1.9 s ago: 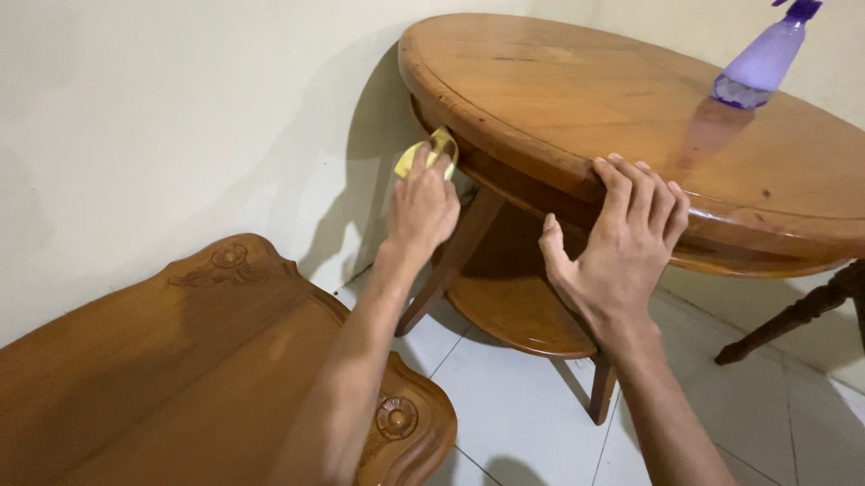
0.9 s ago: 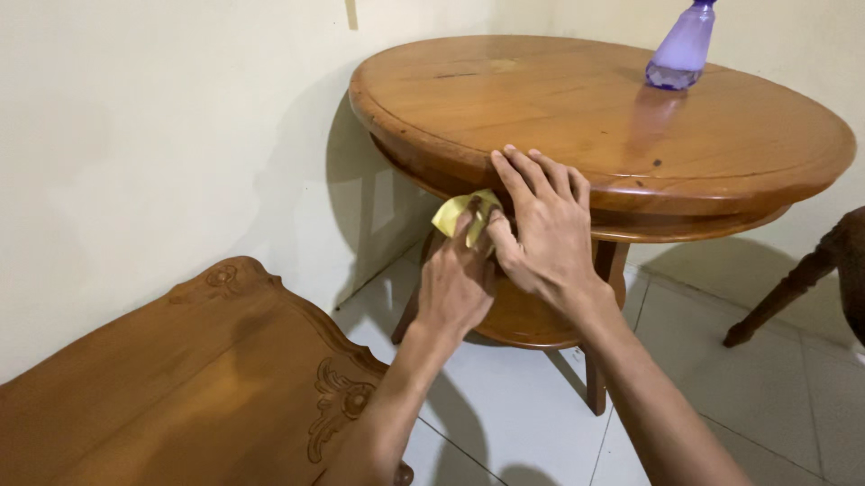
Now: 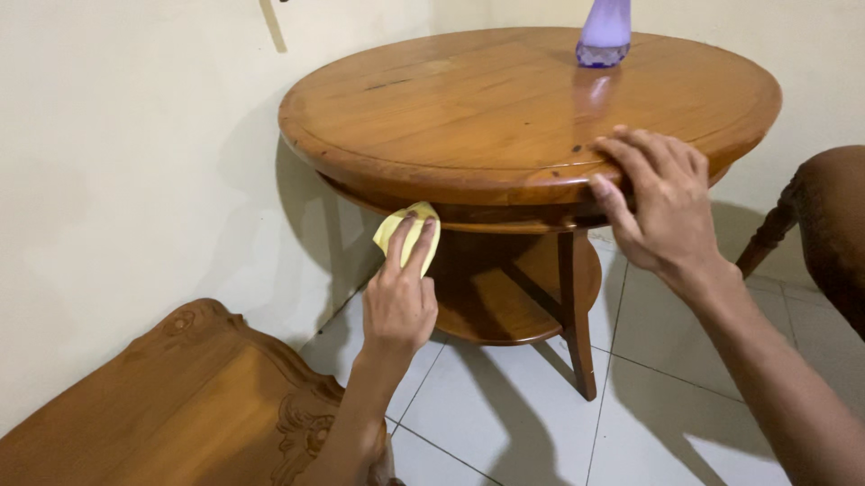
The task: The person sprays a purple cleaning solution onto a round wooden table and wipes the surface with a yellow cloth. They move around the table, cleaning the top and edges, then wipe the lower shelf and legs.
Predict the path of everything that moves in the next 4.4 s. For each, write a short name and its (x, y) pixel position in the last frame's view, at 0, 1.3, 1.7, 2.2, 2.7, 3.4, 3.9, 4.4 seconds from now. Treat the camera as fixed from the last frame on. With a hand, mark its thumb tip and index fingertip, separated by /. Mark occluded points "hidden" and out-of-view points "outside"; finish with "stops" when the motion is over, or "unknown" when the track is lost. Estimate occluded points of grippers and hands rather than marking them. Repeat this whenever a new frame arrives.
yellow cloth: (407, 234) (519, 248) (532, 246) (523, 243) (586, 239) (569, 238) (615, 238) (651, 259)
left hand: (417, 278)/(430, 221) (531, 294)/(545, 230) (544, 292)/(559, 233) (530, 290)/(549, 231) (601, 287)/(618, 223) (573, 288)/(592, 234) (625, 276)/(645, 222) (649, 311)/(678, 253)
right hand: (599, 176)/(606, 141) (627, 174)/(644, 140) (622, 178)/(641, 142) (701, 154)/(709, 130) (699, 165)/(724, 124) (697, 170)/(721, 126) (697, 167)/(730, 126) (701, 190)/(774, 133)

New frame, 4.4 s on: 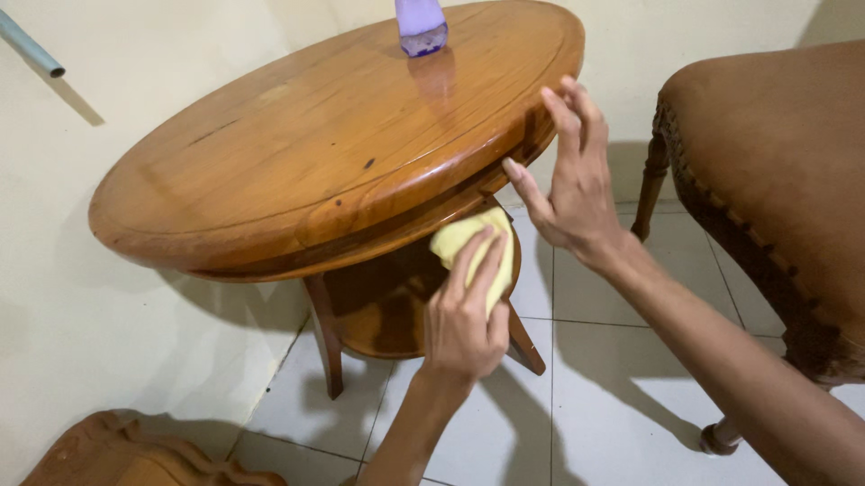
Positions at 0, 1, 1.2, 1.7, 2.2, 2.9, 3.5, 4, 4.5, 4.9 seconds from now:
yellow cloth: (476, 248) (522, 219) (538, 195) (520, 180) (500, 191) (527, 169) (537, 173) (556, 164) (533, 174) (496, 167)
left hand: (489, 301)/(497, 237) (515, 298)/(477, 243) (479, 282)/(443, 237) (449, 275)/(420, 234) (442, 271)/(420, 233) (440, 271)/(417, 234) (440, 269)/(419, 235) (438, 270)/(418, 233) (433, 275)/(421, 245) (425, 273)/(408, 246)
right hand: (507, 165)/(546, 93) (548, 192)/(546, 175) (565, 163)/(587, 152) (498, 209)/(535, 152) (498, 238)/(485, 201) (526, 201)/(504, 177) (541, 209)/(513, 179) (546, 181)/(534, 154) (544, 204)/(549, 157) (484, 212)/(475, 161)

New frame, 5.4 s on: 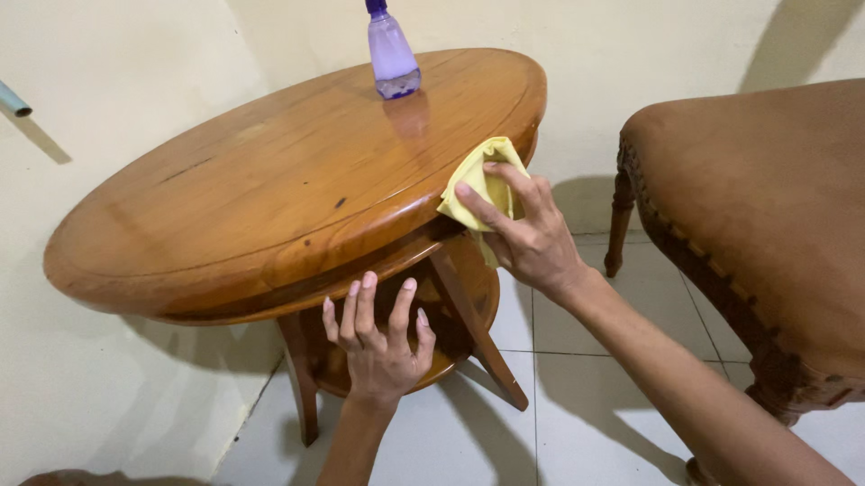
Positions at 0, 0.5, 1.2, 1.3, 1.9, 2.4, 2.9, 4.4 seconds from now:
yellow cloth: (484, 186) (501, 186) (524, 321) (537, 320) (520, 332) (508, 313) (449, 240) (435, 255)
left hand: (420, 313)/(409, 282) (453, 323)/(446, 283) (506, 327)/(508, 307) (524, 333)/(518, 319) (510, 324)/(496, 316) (492, 322)/(488, 315) (417, 298)/(421, 284) (407, 300)/(427, 292)
right hand: (476, 225)/(456, 192) (497, 223)/(479, 178) (533, 350)/(516, 323) (542, 350)/(539, 322) (511, 372)/(516, 324) (510, 343)/(502, 314) (460, 275)/(443, 244) (444, 291)/(426, 256)

